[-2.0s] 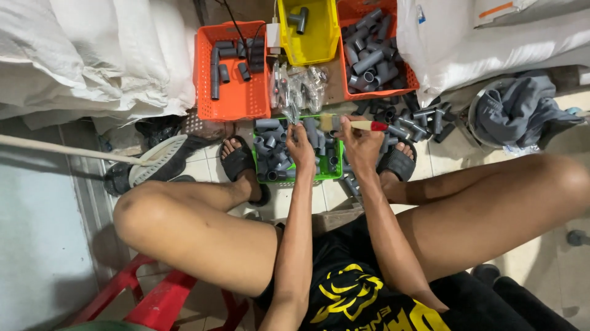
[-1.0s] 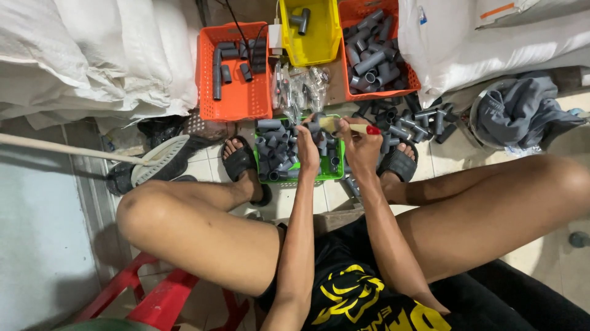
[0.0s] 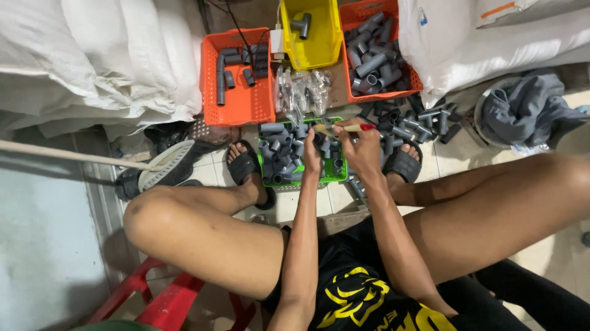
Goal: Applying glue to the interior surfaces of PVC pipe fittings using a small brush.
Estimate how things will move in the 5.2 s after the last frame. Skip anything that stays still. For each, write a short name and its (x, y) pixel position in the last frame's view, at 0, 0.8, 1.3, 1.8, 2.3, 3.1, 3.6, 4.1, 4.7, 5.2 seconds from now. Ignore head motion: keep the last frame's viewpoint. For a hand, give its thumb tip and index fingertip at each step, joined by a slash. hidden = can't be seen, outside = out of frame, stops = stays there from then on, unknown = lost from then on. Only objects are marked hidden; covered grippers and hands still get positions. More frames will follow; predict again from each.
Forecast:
small paintbrush with red-tipped handle: (346, 129) (360, 126) (349, 132) (349, 136) (330, 145) (340, 138) (334, 143) (341, 144) (349, 133) (348, 134)
gray PVC tee fitting: (321, 134) (311, 130) (313, 130) (308, 124) (302, 128) (310, 137) (305, 135) (305, 133) (302, 131) (309, 126)
left hand: (313, 125)/(322, 124) (313, 124)/(305, 122) (293, 128)/(315, 122) (291, 124)/(306, 115) (288, 125)/(296, 117) (298, 121)/(306, 115) (296, 122)/(302, 121) (294, 125)/(290, 119) (298, 122)/(294, 122) (291, 126)/(305, 117)
right hand: (336, 126)/(335, 125) (349, 123)/(347, 119) (340, 126)/(339, 122) (338, 132)/(334, 132) (321, 143)/(316, 143) (327, 137)/(324, 135) (321, 145)/(318, 143) (329, 146)/(327, 144) (340, 127)/(335, 122) (337, 129)/(334, 130)

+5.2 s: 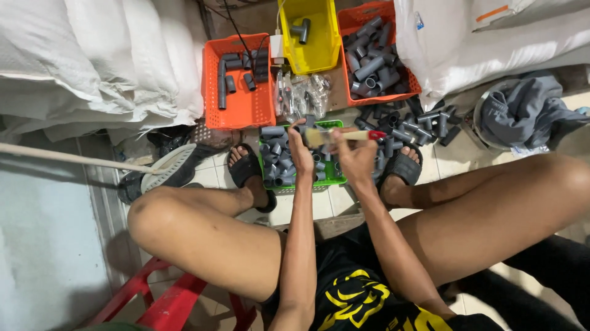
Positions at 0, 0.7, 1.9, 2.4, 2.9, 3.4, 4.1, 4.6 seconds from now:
small paintbrush with red-tipped handle: (346, 136) (350, 132) (347, 136) (363, 132) (354, 134) (356, 132) (344, 141) (343, 142)
gray PVC tee fitting: (308, 129) (311, 130) (307, 134) (322, 130) (310, 121) (310, 131) (307, 124) (308, 126)
left hand: (290, 129)/(305, 120) (325, 125)/(310, 116) (291, 128)/(300, 124) (322, 128)/(321, 122) (307, 122)/(306, 110) (315, 130)/(307, 124) (300, 130)/(302, 133) (316, 127)/(300, 127)
right hand: (336, 132)/(332, 132) (332, 129)/(339, 124) (335, 132)/(339, 132) (353, 125)/(358, 132) (341, 128)/(346, 130) (343, 126)/(347, 129) (332, 136)/(335, 137) (330, 134)/(333, 133)

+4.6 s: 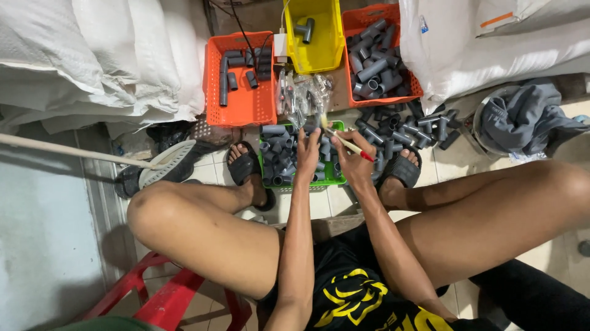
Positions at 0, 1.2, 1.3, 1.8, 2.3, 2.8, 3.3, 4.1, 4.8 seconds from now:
small paintbrush with red-tipped handle: (347, 143) (342, 144) (346, 138) (330, 147) (335, 149) (352, 136) (347, 132) (363, 123) (368, 128)
gray PVC tee fitting: (312, 126) (313, 134) (314, 136) (311, 144) (310, 141) (315, 126) stops
left hand: (319, 127)/(303, 126) (305, 127)/(313, 130) (311, 127)/(318, 128) (299, 133)/(309, 134) (306, 131)/(316, 130) (318, 125)/(317, 130) (326, 128)/(311, 115) (326, 132)/(316, 122) (320, 131)/(311, 133)
right hand: (333, 134)/(337, 134) (326, 145)/(333, 141) (333, 136)/(336, 134) (317, 147)/(322, 144) (325, 150)/(328, 148) (341, 128)/(343, 130) (336, 129)/(336, 127) (346, 117)/(350, 114) (352, 119)/(354, 116)

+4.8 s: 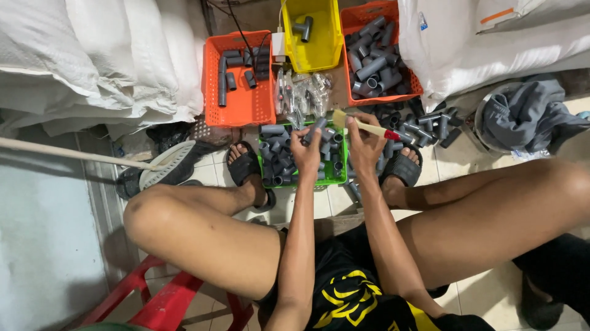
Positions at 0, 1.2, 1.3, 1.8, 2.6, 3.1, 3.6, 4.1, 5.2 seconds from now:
small paintbrush with red-tipped handle: (366, 127) (343, 135) (341, 137) (355, 134) (360, 132) (360, 130) (369, 127) (373, 128) (364, 129)
gray PVC tee fitting: (315, 130) (308, 140) (308, 140) (314, 133) (317, 137) (319, 140) (316, 133) (326, 129) (318, 127)
left hand: (319, 130)/(310, 132) (300, 132)/(309, 139) (302, 132)/(309, 139) (311, 127)/(319, 142) (313, 124)/(311, 133) (306, 128)/(313, 126) (314, 126)/(324, 124) (317, 128)/(313, 114) (312, 128)/(316, 119)
right hand: (350, 118)/(352, 116) (324, 133)/(326, 127) (322, 139)/(324, 132) (335, 136)/(337, 130) (341, 136)/(343, 128) (339, 129)/(343, 122) (350, 122)/(355, 118) (348, 122)/(353, 118) (342, 126)/(348, 121)

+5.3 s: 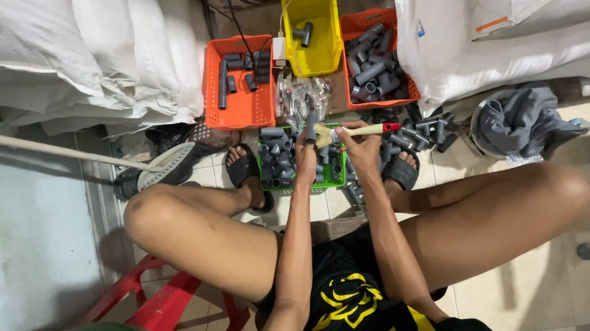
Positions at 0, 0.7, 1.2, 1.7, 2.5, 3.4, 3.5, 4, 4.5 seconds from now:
gray PVC tee fitting: (311, 129) (313, 131) (306, 137) (310, 138) (322, 135) (316, 138) (312, 138) (321, 137) (315, 146)
left hand: (314, 128)/(315, 119) (319, 127)/(319, 127) (293, 127)/(307, 121) (301, 127)/(317, 121) (328, 129)/(334, 127) (311, 122)/(306, 119) (309, 125)/(308, 121) (308, 129)/(309, 126) (309, 130)/(315, 127)
right hand: (336, 129)/(341, 124) (332, 132)/(338, 126) (328, 130)/(334, 123) (331, 131)/(338, 125) (346, 130)/(351, 130) (337, 129)/(345, 125) stops

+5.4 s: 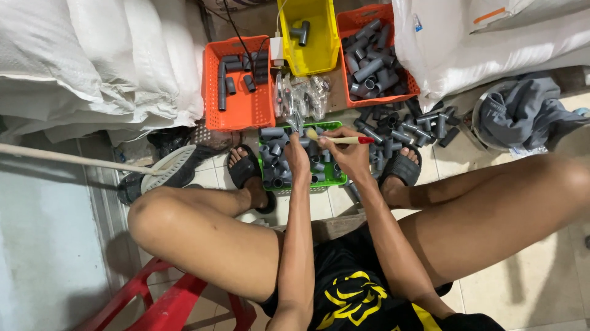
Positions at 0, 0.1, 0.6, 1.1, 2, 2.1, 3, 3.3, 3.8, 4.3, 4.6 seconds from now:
small paintbrush with red-tipped handle: (340, 140) (339, 142) (354, 135) (340, 143) (360, 137) (353, 138) (360, 133) (348, 136) (357, 133) (359, 135) (345, 139)
gray PVC tee fitting: (304, 143) (304, 143) (310, 143) (302, 147) (310, 148) (309, 145) (312, 134) (311, 137) (316, 140) (315, 134) (315, 135)
left hand: (295, 133)/(303, 139) (295, 135)/(306, 142) (303, 127)/(314, 135) (276, 133)/(303, 137) (299, 127)/(315, 145) (295, 126)/(317, 143) (306, 131)/(301, 131) (312, 129)/(307, 129) (325, 138)/(320, 126) (315, 132)/(316, 126) (302, 130)/(311, 125)
right hand: (319, 140)/(324, 136) (316, 145)/(321, 138) (331, 133)/(338, 127) (314, 147)/(319, 138) (340, 140)/(344, 134) (332, 144)/(336, 135) (343, 124)/(348, 121) (328, 133)/(333, 127) (339, 127)/(346, 123) (341, 130)/(346, 125) (320, 140)/(329, 133)

